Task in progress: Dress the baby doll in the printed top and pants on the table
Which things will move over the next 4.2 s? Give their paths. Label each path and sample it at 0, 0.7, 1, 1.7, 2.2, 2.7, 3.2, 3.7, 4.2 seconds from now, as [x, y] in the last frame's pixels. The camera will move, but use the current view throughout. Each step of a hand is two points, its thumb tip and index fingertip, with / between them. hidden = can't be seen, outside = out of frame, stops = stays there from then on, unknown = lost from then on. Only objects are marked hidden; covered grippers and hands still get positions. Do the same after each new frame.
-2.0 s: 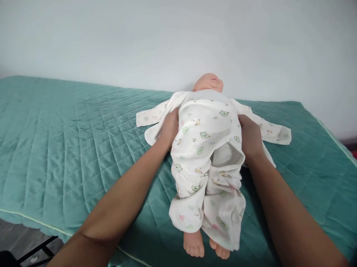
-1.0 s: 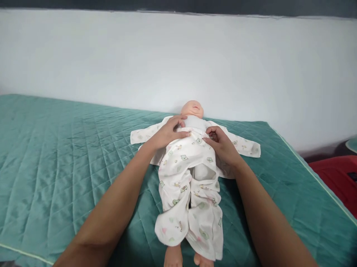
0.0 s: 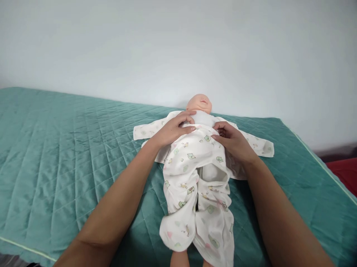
printed baby pants: [196, 184] [196, 180] [196, 176] [197, 174] [196, 171] [195, 182] [197, 181] [199, 195] [199, 190]
left hand: [196, 128]/[192, 128] [192, 120]/[189, 122] [187, 113]/[184, 114] [184, 114]/[183, 115] [182, 124]/[187, 116] [159, 168]/[167, 153] [167, 235]/[179, 225] [150, 260]/[166, 248] [194, 260]/[201, 253]
right hand: [211, 135]/[214, 130] [211, 129]/[212, 130] [209, 117]/[213, 122] [213, 116]/[215, 123] [217, 125]/[211, 119] [190, 262]/[185, 233] [198, 237]/[188, 232] outside/[202, 260] outside

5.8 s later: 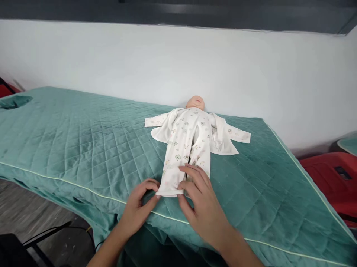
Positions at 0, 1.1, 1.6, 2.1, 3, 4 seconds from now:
left hand: [160, 193]/[160, 194] [182, 145]/[184, 141] [185, 143]/[187, 140] [179, 142]/[179, 144] [163, 134]/[163, 133] unknown
right hand: [184, 191]/[180, 191] [205, 149]/[200, 145] [201, 148]/[197, 148] [200, 151]/[197, 148] [223, 156]/[219, 153] [223, 131]/[225, 134]

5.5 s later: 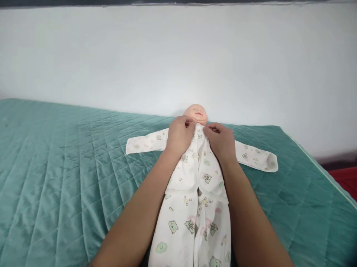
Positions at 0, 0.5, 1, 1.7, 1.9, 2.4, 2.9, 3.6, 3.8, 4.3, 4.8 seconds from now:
right hand: [206, 128]/[204, 130] [204, 127]/[202, 130] [204, 126]/[198, 124] [200, 125]/[198, 123] [201, 126]/[198, 123] [199, 127]/[197, 123] [198, 129]/[198, 125] [198, 130]/[199, 126] [204, 129]/[201, 128] [209, 132]/[199, 129] [209, 128]/[204, 126]

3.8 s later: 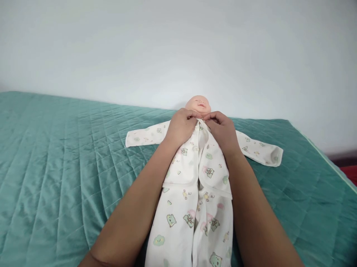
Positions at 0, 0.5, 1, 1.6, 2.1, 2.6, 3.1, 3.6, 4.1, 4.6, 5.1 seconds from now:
left hand: [192, 119]/[202, 118] [192, 118]/[200, 118] [189, 116]/[197, 118] [196, 131]/[197, 133] [199, 127]/[201, 131] [200, 129]/[200, 130] [202, 129]/[202, 125] [194, 132]/[201, 128] [198, 131]/[199, 128] [198, 137]/[201, 140] [198, 155]/[199, 157]
right hand: [207, 121]/[204, 120] [212, 124]/[202, 121] [212, 120]/[207, 118] [202, 141]/[208, 138] [208, 133]/[206, 133] [204, 134]/[204, 129] [201, 138]/[203, 130] [202, 137]/[202, 131] [208, 137]/[204, 133] [197, 146]/[213, 152] [206, 155]/[215, 165]

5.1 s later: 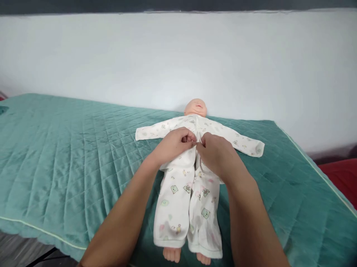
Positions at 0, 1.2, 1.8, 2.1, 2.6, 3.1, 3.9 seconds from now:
left hand: [194, 143]/[195, 144] [199, 137]/[196, 140] [198, 140]/[199, 139] [192, 143]/[198, 137] [191, 144]/[196, 134] [191, 142]/[194, 133] [194, 145]/[197, 143]
right hand: [201, 143]/[207, 149] [202, 132]/[201, 144] [205, 129]/[203, 139] [205, 130]/[203, 139] [200, 133]/[201, 138] [197, 140]/[197, 134] [205, 133]/[204, 132]

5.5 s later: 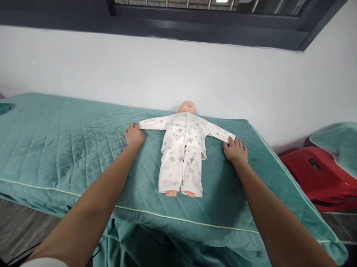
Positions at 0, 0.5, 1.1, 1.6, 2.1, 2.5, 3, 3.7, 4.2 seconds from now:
left hand: [141, 130]/[139, 124] [158, 187]/[160, 178] [160, 190]/[165, 192] [158, 193]/[157, 178] [182, 190]/[187, 186] [179, 191]/[184, 189] [162, 197]/[166, 187] [159, 189]/[159, 187] [134, 214]/[135, 215]
right hand: [225, 141]/[230, 137] [203, 181]/[207, 165] [196, 191]/[195, 191] [194, 196]/[195, 186] [193, 192]/[194, 186] [195, 192]/[193, 192] [199, 200]/[201, 194] [182, 190]/[176, 190] [196, 207]/[190, 194]

